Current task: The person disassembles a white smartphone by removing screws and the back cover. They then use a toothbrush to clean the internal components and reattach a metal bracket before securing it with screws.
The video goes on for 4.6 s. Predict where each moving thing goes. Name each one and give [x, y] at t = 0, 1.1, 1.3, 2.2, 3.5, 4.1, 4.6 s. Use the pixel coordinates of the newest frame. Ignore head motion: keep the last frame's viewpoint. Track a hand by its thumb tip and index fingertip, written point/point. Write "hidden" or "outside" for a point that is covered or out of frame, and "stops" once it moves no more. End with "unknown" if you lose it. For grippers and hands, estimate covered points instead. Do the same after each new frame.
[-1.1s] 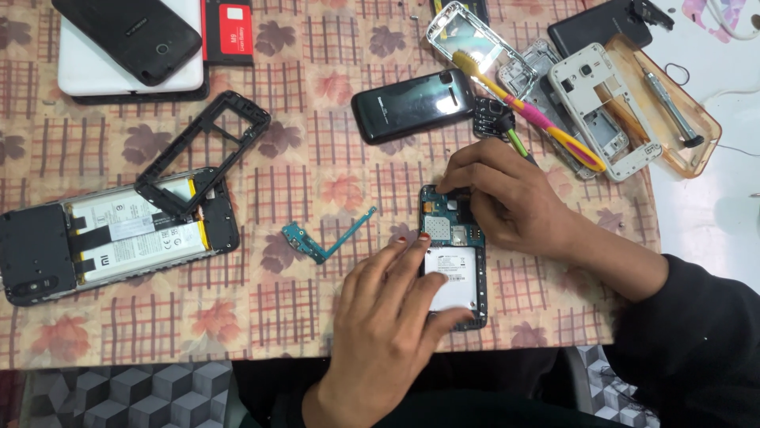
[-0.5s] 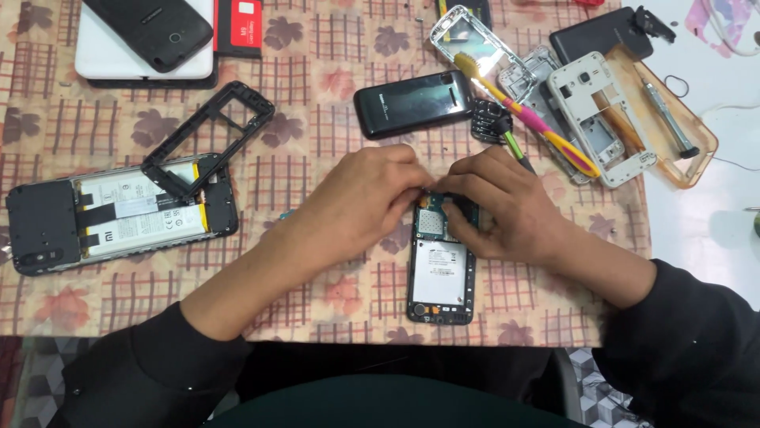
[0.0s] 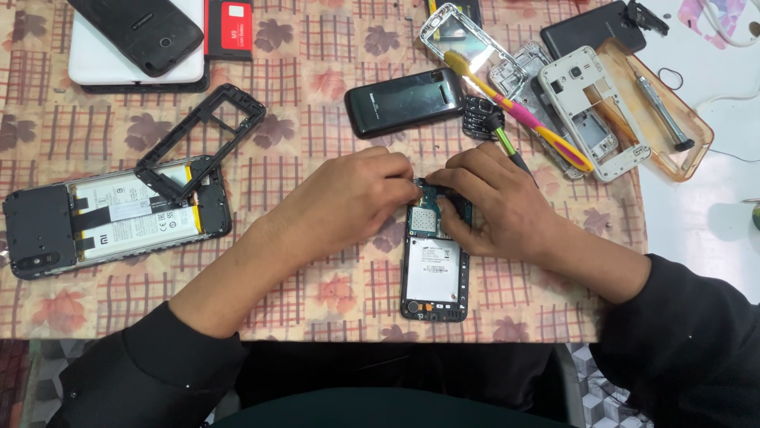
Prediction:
teal L-shaped circuit board: [282, 220] [282, 220] [282, 220] [282, 220] [282, 220] [341, 243] [430, 284]
green and black screwdriver: [507, 144] [507, 144] [507, 144] [507, 144] [528, 145] [536, 286] [551, 268]
left hand: [403, 208]/[409, 199] [384, 233]/[387, 227] [385, 224]/[392, 218] [411, 296]/[409, 254] [442, 360]/[434, 242] [333, 258]/[323, 239] [429, 295]/[413, 289]
right hand: [443, 202]/[434, 179] [443, 215]/[433, 202] [441, 214]/[431, 201] [439, 206]/[425, 193] [525, 160]/[508, 132] [507, 316]/[497, 300] [493, 299]/[479, 257]

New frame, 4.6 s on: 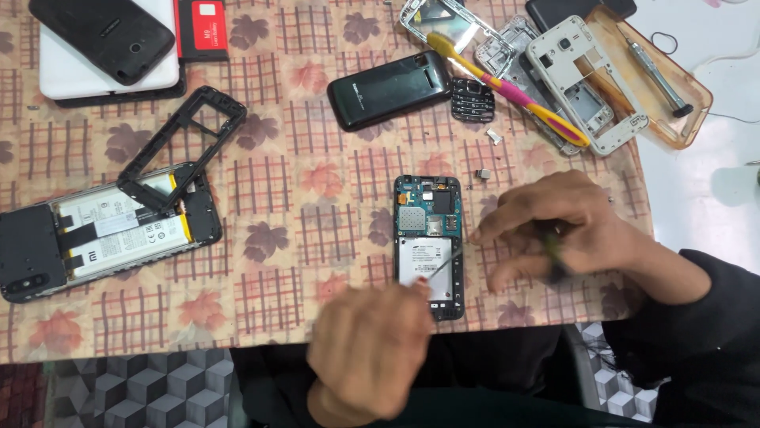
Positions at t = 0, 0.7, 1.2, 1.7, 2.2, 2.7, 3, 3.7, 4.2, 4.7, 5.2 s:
opened smartphone with exposed circuit board: [429, 246] [427, 247] [428, 249] [429, 248] [431, 248] [432, 245] [432, 245] [435, 244] [436, 235] [434, 229] [430, 220]
teal L-shaped circuit board: [430, 276] [485, 285] [456, 310] [458, 309] [460, 310] [461, 307] [461, 307] [464, 306] [464, 296] [462, 291] [453, 284]
green and black screwdriver: [553, 250] [537, 263] [512, 229] [493, 226] [482, 254] [552, 193] [556, 166] [558, 126] [548, 129] [552, 131] [548, 182]
left hand: [432, 287]/[414, 282] [473, 324]/[473, 302] [431, 340]/[432, 324] [436, 338]/[436, 321] [435, 335]/[432, 321] [332, 284]/[332, 262] [250, 274]/[246, 250] [426, 330]/[428, 314] [427, 322]/[427, 300] [421, 317]/[425, 291] [410, 310]/[418, 280]
right hand: [497, 285]/[480, 244] [525, 276]/[482, 275] [481, 260]/[467, 251] [481, 247]/[467, 232] [484, 255]/[467, 244] [535, 208]/[517, 206] [541, 179]/[564, 124] [542, 149]/[623, 79] [536, 149]/[614, 84] [541, 153]/[625, 89] [530, 196]/[608, 150]

